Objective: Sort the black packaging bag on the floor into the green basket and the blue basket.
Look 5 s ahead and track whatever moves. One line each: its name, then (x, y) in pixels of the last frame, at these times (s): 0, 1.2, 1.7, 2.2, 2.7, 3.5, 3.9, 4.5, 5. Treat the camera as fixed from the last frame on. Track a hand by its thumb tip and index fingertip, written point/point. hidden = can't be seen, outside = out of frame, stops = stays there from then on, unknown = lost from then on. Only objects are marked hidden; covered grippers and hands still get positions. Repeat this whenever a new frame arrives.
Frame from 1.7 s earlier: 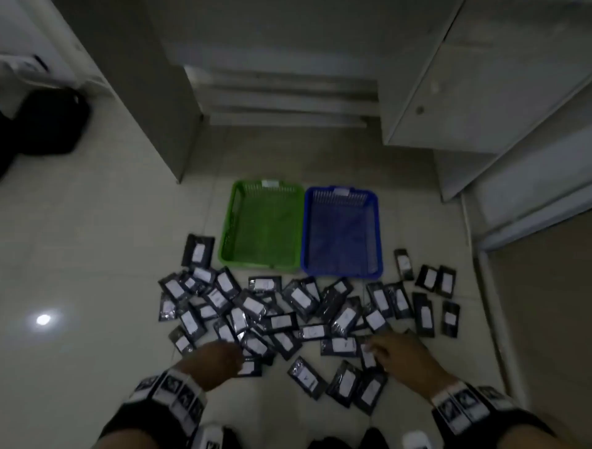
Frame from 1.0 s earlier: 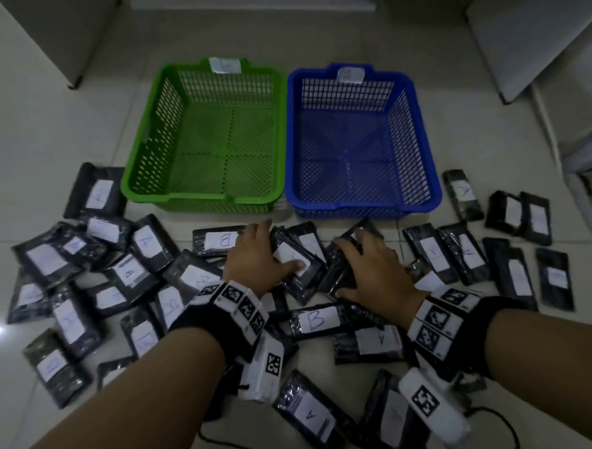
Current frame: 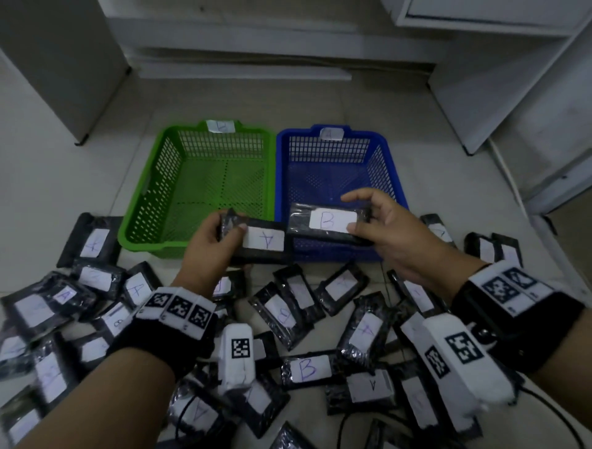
black bag labeled A: (259, 240) hidden (312, 241) stops
black bag labeled B: (328, 222) (266, 213) (222, 243) (222, 243) (222, 243) hidden hidden hidden hidden
black bag labeled B: (225, 285) (225, 285) (225, 285) (220, 287) (186, 242) (181, 231) (176, 232) stops
black bag labeled B: (280, 313) (280, 313) (280, 313) (271, 312) (247, 265) (219, 240) (225, 239) (225, 239) hidden
black bag labeled B: hidden hidden (187, 335) (187, 335) (187, 335) (187, 335) (189, 343) (186, 267) (240, 223)
black bag labeled A: (249, 354) (249, 354) (249, 354) (249, 354) (249, 354) (249, 354) (240, 355) (266, 286) (320, 211)
left hand: (245, 227)/(244, 222) (199, 251)/(190, 244) (187, 278)/(189, 268) (212, 299)/(206, 276) (176, 246)/(162, 230) (158, 249)/(172, 242) (177, 366)/(189, 314) (198, 291)/(171, 250) (238, 241)/(229, 208)
right hand: (347, 231)/(344, 203) (280, 210)/(281, 196) (248, 230)/(237, 229) (269, 328)/(257, 284) (241, 239)/(234, 225) (247, 237)/(238, 233) (237, 383)/(233, 344) (253, 288)/(254, 275) (328, 206)/(320, 201)

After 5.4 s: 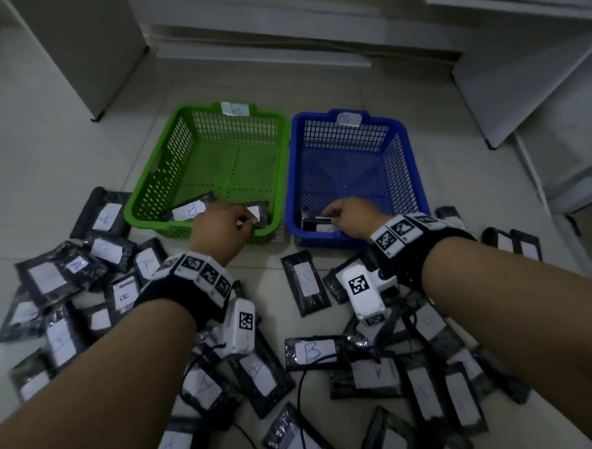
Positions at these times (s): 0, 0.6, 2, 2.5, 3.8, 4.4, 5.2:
black bag with white label: (305, 280) (309, 282) (250, 213) stops
black bag with white label: (338, 282) (345, 278) (325, 221) (332, 221) stops
black bag labeled A: (366, 329) (366, 329) (366, 329) (380, 315) (344, 199) (337, 196) (337, 196)
black bag with white label: hidden hidden hidden (417, 314) (381, 212) stops
black bag labeled A: hidden hidden hidden hidden (383, 311) (389, 313) (400, 218)
left hand: (253, 221)/(252, 220) (317, 298)/(294, 247) (237, 206)/(238, 188) (382, 333)/(355, 294) (339, 205)/(336, 194) (396, 312)/(381, 270) (383, 208)/(382, 197)
right hand: (339, 218)/(325, 213) (361, 285)/(342, 260) (353, 217)/(340, 210) (422, 328)/(430, 303) (400, 219)/(390, 211) (431, 294)/(442, 283) (426, 290)/(423, 291)

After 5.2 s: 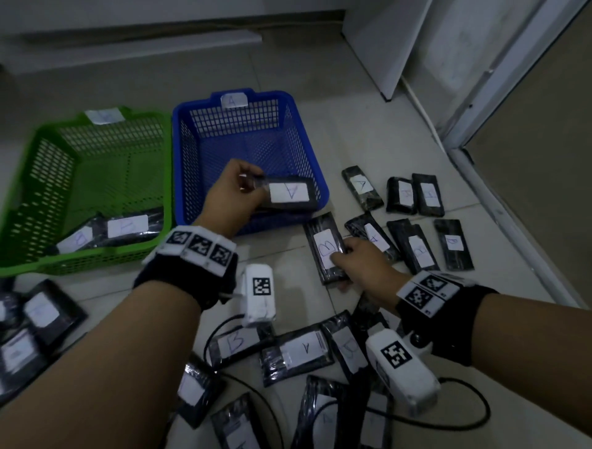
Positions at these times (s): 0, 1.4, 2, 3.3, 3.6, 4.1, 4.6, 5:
black bag labeled A: (287, 193) (278, 204) (278, 204) (278, 204) (278, 204) (278, 204) hidden hidden
black bag labeled B: (326, 247) (104, 234) (104, 234) (104, 234) (104, 234) (104, 234) hidden hidden
black bag labeled A: (145, 350) (145, 350) (142, 331) (214, 196) stops
black bag with white label: (127, 327) (127, 327) (110, 318) (108, 225) (108, 225) (108, 225) hidden hidden
black bag labeled B: (238, 342) (238, 342) (238, 342) (238, 342) (238, 338) (154, 258) (125, 223) (125, 223)
black bag labeled A: (192, 389) (192, 389) (192, 389) (192, 389) (190, 380) (182, 365) (157, 275) (236, 200)
left hand: (267, 187)/(262, 176) (87, 331)/(97, 311) (97, 323)/(96, 317) (168, 309)/(168, 300) (171, 399)/(178, 337) (158, 375)/(151, 359) (127, 279)/(110, 264) (218, 201)/(196, 198)
right hand: (331, 254)/(329, 255) (135, 262)/(122, 264) (149, 315)/(146, 302) (220, 262)/(211, 262) (240, 353)/(230, 321) (151, 262)/(152, 249) (177, 209)/(160, 197) (307, 220)/(300, 216)

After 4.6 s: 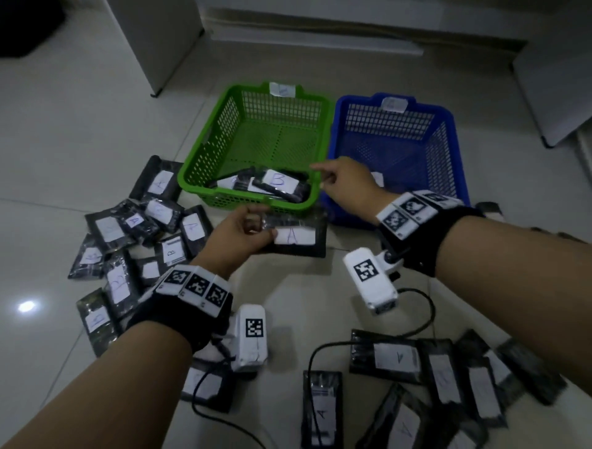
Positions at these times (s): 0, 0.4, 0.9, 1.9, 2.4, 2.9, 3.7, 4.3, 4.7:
black bag labeled A: (296, 235) (383, 195) (406, 206) stops
olive-black bag labeled A: (494, 224) (494, 224) (494, 224) (491, 249) (499, 175) (396, 181) stops
black bag labeled A: hidden hidden hidden (559, 272) (539, 227) (431, 193) stops
black bag with white label: (548, 309) (548, 309) (548, 309) hidden hidden hidden (566, 324) (568, 292) (438, 164)
black bag labeled B: outside outside outside outside outside outside outside outside (486, 210)
left hand: (278, 229)/(268, 212) (370, 190)/(354, 181) (396, 202)/(397, 194) (495, 236)/(497, 228) (507, 164)/(491, 148) (403, 185)/(402, 175) (550, 321)/(545, 276) (542, 267)/(535, 259) (406, 160)/(401, 144)
right hand: (329, 186)/(317, 171) (443, 237)/(436, 231) (484, 264)/(465, 250) (568, 271)/(556, 277) (542, 237)/(539, 227) (446, 211)/(439, 191) (583, 342)/outside outside/(590, 317) (479, 225)/(481, 222)

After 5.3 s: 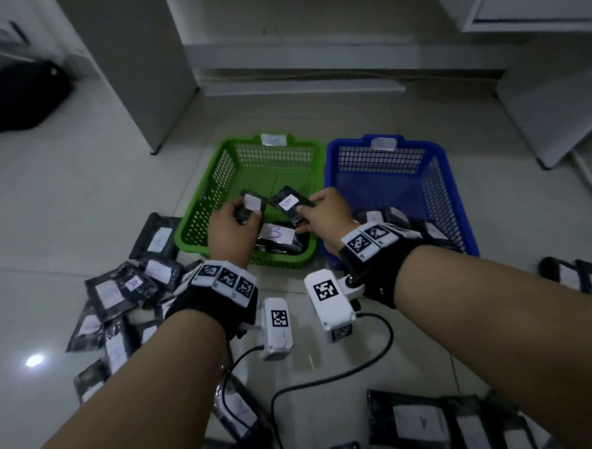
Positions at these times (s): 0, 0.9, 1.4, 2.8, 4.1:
black bag with white label: (251, 204) (282, 222) hidden hidden hidden
black bag labeled B: (290, 202) (313, 225) hidden hidden hidden
black bag labeled B: (562, 274) (562, 274) (562, 274) (274, 210) hidden
black bag labeled B: hidden hidden (559, 345) (329, 218) (293, 213)
left hand: (259, 211)/(245, 202) (460, 272)/(469, 268) (545, 314)/(548, 285) (286, 237)/(258, 195) (515, 326)/(524, 321)
right hand: (299, 210)/(309, 205) (529, 327)/(522, 315) (556, 367)/(582, 357) (341, 238)/(350, 214) outside

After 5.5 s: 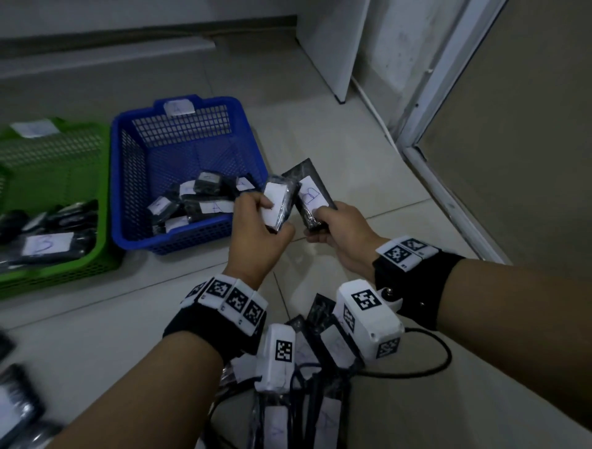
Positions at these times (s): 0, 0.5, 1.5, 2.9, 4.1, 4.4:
black bag labeled B: (311, 193) (233, 183) (13, 231) (19, 233) hidden hidden
black bag labeled A: (277, 203) (172, 190) hidden (155, 204) hidden hidden
black bag labeled A: (249, 363) (249, 363) (249, 363) (209, 286) hidden hidden
black bag labeled B: (303, 352) (303, 352) (303, 352) (262, 319) (10, 222) (9, 221)
left hand: (286, 226)/(266, 205) (191, 213)/(156, 176) (26, 316)/(1, 281) (197, 296)/(194, 272) outside (26, 288)/(30, 267)
right hand: (312, 214)/(305, 212) (252, 201)/(247, 200) (64, 229)/(69, 217) (257, 314)/(260, 292) (40, 221)/(68, 224) (106, 217)/(111, 209)

